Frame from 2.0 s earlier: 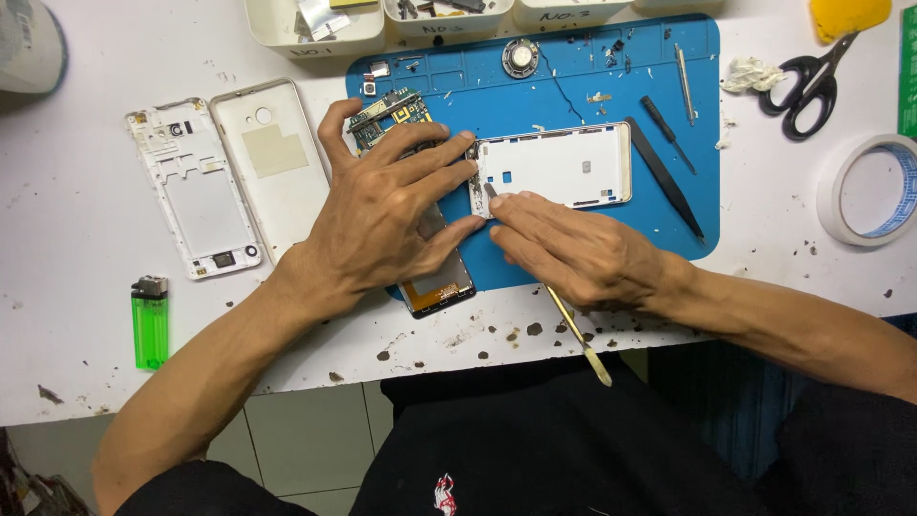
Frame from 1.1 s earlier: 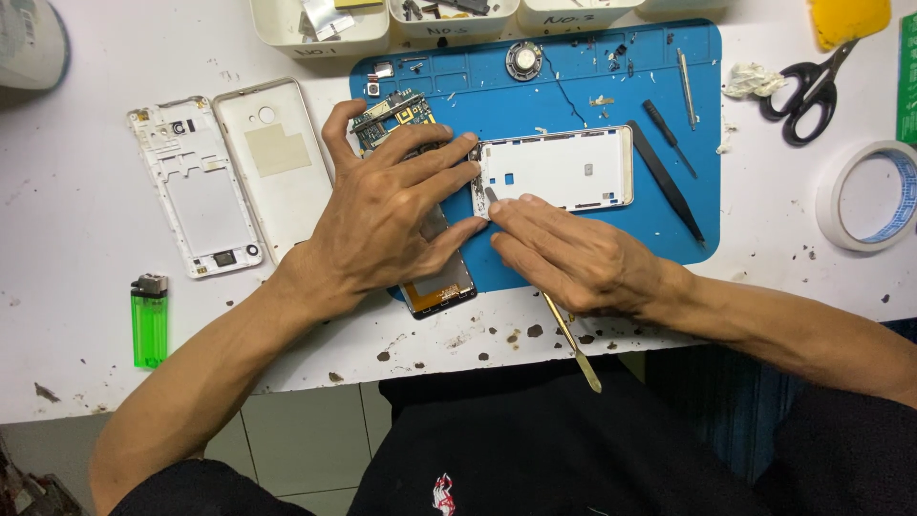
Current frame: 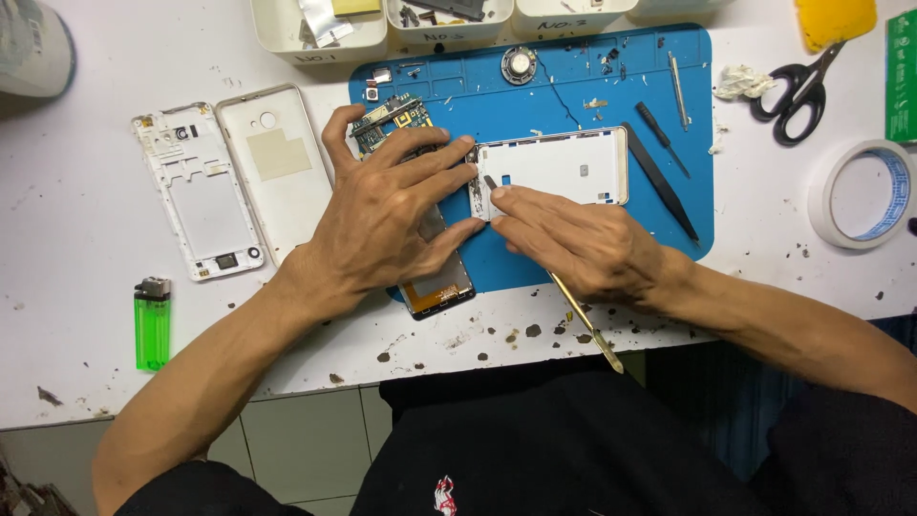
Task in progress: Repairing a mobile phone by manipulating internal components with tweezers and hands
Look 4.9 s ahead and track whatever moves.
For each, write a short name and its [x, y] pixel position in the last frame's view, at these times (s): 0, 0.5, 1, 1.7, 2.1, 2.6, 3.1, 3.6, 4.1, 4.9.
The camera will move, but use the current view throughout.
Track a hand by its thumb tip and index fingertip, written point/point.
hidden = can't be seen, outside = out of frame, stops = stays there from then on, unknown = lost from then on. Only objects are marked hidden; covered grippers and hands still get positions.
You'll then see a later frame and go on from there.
gold metal pry tool: [555, 277] [553, 268] [547, 261] [545, 255] [540, 249] [696, 108] [726, 146] [718, 182] [694, 179] [708, 195]
black tweezers: [661, 182] [661, 182] [661, 182] [661, 182] [661, 182] [661, 182] [661, 182] [661, 182] [661, 182] [702, 128]
small black screwdriver: [661, 136] [661, 136] [661, 136] [661, 136] [661, 136] [661, 136] [661, 136] [661, 136] [683, 124] [680, 122]
left hand: [486, 217]/[473, 173] [487, 219]/[474, 170] [487, 217]/[474, 170] [486, 215]/[475, 170] [488, 215]/[477, 170] [484, 227]/[495, 163] [491, 217]/[495, 208] [493, 216]/[493, 201] [489, 214]/[468, 207] [485, 224]/[475, 162]
right hand: [506, 234]/[494, 216] [501, 232]/[494, 212] [501, 216]/[491, 205] [501, 211]/[488, 200] [503, 204]/[484, 189] [628, 121]/[605, 132] [659, 220]/[661, 205] [707, 215]/[714, 173] [694, 206]/[704, 172] [619, 181]/[630, 149]

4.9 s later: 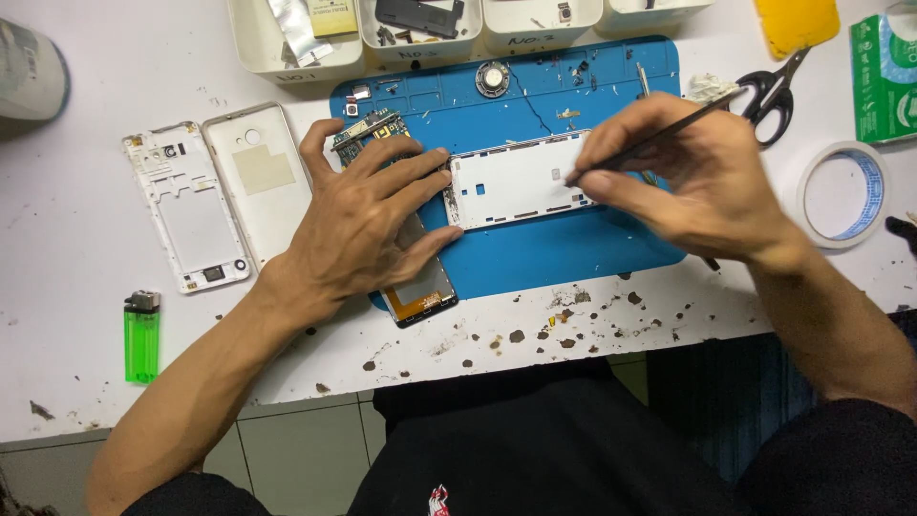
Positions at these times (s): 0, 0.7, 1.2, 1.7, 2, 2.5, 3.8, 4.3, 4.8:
black tweezers: [659, 136] [542, 149] [543, 149] [540, 161] [540, 157] [546, 139] [702, 21] [691, 14] outside
left hand: [462, 233]/[450, 174] [463, 232]/[447, 178] [461, 233]/[448, 177] [463, 230]/[447, 178] [463, 231]/[447, 177] [462, 231]/[446, 177] [465, 232]/[446, 178] [573, 110]/[578, 37] [606, 69]/[623, 23]
right hand: [585, 188]/[593, 158] [496, 166]/[490, 148] [497, 167]/[491, 148] [495, 175]/[489, 156] [496, 168]/[488, 151] [502, 159]/[494, 142] [651, 40]/[641, 26] [674, 19]/[664, 13] unknown

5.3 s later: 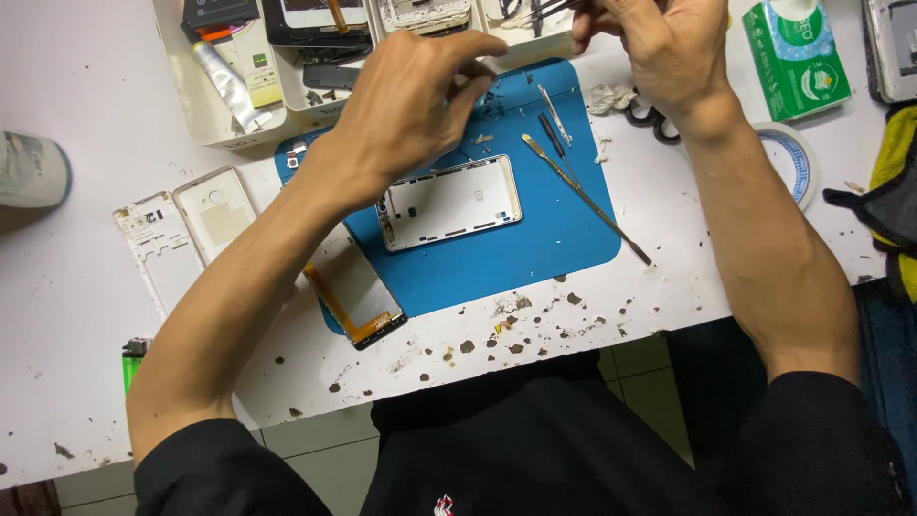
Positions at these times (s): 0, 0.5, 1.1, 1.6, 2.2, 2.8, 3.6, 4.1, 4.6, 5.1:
black tweezers: [562, 7] [449, 172] stops
left hand: [486, 80]/[501, 52] [395, 254]/[385, 205] stops
right hand: outside [413, 189]/[404, 170] [412, 189]/[403, 170] [419, 189]/[409, 173] stops

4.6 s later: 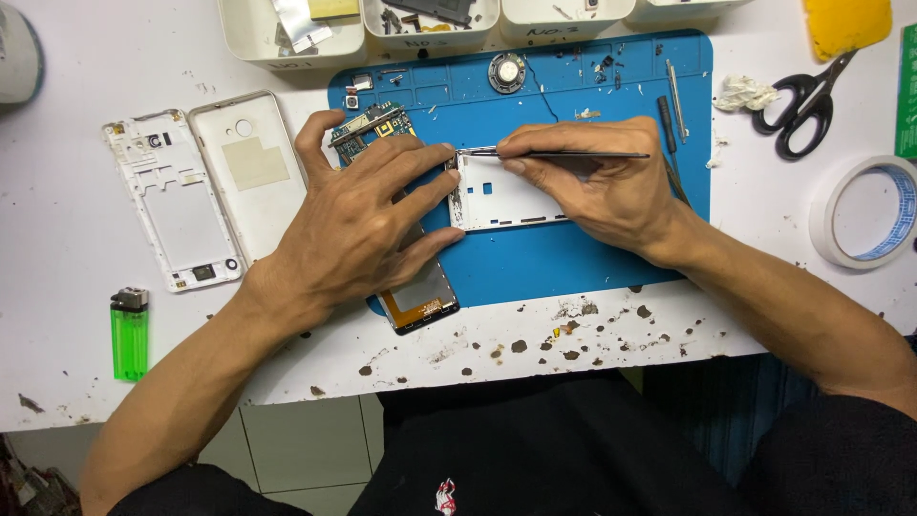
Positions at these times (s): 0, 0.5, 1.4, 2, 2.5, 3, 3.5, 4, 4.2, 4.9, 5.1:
gold metal pry tool: [681, 193] [681, 193] [681, 193] [681, 193] [681, 193] [681, 193] [681, 193] [681, 193] [701, 223] [775, 210] [797, 222]
black tweezers: [559, 153] [557, 154] [563, 149] [558, 158] [570, 140] [654, 82] [726, 82] [624, 225] [628, 218] stops
left hand: [462, 231]/[455, 179] [461, 234]/[456, 180] [462, 231]/[455, 179] [462, 233]/[455, 181] [458, 235]/[456, 182] [464, 242]/[462, 189] [460, 247]/[444, 197] [455, 247]/[448, 181] [458, 246]/[446, 179] stops
right hand: [512, 165]/[504, 144] [513, 167]/[505, 145] [512, 163]/[507, 142] [511, 169]/[502, 150] [516, 161]/[511, 137] [626, 100]/[598, 98] [688, 103]/[691, 112] [618, 275]/[631, 217] [660, 234]/[680, 195] [752, 258]/[748, 245] [664, 240]/[691, 226]

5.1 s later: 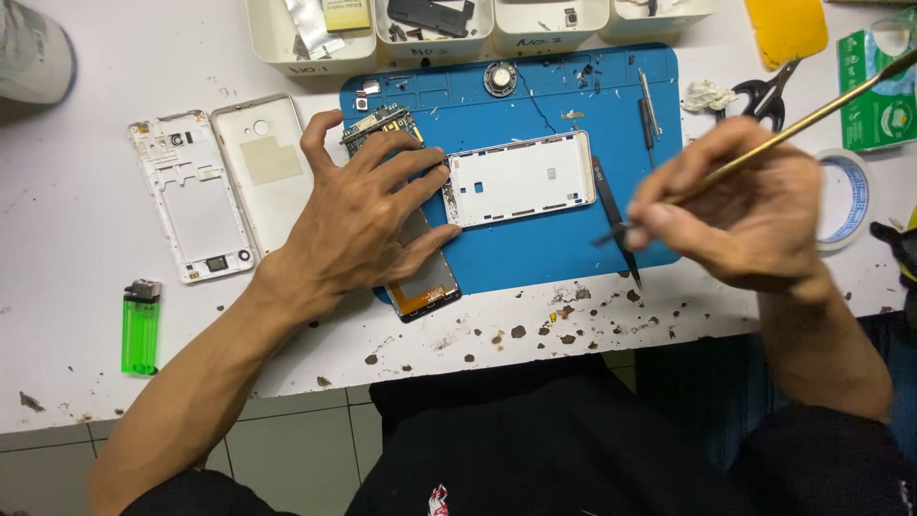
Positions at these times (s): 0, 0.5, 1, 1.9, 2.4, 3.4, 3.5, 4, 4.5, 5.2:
gold metal pry tool: [757, 151] [570, 195] [534, 233] [521, 240] [522, 239] [535, 233] [539, 231] [716, 91] [706, 220] [669, 209]
left hand: [460, 230]/[446, 174] [458, 228]/[444, 174] [459, 224]/[442, 172] [459, 221]/[442, 173] [458, 223]/[443, 174] [459, 225]/[444, 171] [459, 225]/[444, 171] [461, 237]/[445, 174] [465, 230]/[454, 172] [471, 237]/[439, 194]
right hand: [651, 210]/[674, 195] [502, 195]/[481, 172] [516, 202]/[470, 197] [487, 222]/[464, 200] [496, 223]/[465, 199] [505, 198]/[470, 188] [501, 197]/[472, 187] [642, 143]/[633, 142] [684, 266]/[684, 244] [658, 249]/[672, 200]

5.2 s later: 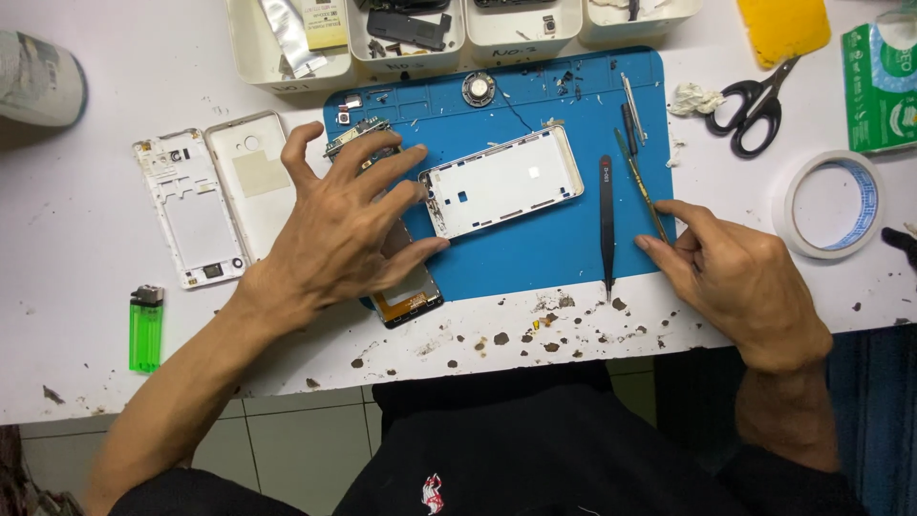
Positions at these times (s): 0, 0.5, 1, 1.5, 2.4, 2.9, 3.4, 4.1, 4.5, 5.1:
gold metal pry tool: [655, 215] [666, 274] [666, 274] [666, 274] [666, 274] [666, 274] [666, 274] [666, 274] [637, 216] [618, 229]
black tweezers: [608, 228] [607, 227] [664, 212] [532, 188] [519, 190] [522, 187] [595, 72] [595, 193] stops
left hand: [447, 246]/[415, 203] [416, 176]/[359, 200] [438, 232]/[407, 177] [437, 239]/[432, 182] [436, 235]/[425, 178] [436, 235]/[426, 178] [436, 240]/[428, 181] [426, 232]/[418, 172] stops
right hand: [646, 256]/[660, 206] [591, 281]/[632, 247] [656, 256]/[665, 240] [485, 213]/[477, 193] [485, 208]/[475, 192] [485, 207]/[475, 189] [572, 92]/[552, 89] [578, 226]/[607, 213] [640, 248]/[677, 244] [621, 278]/[657, 274]

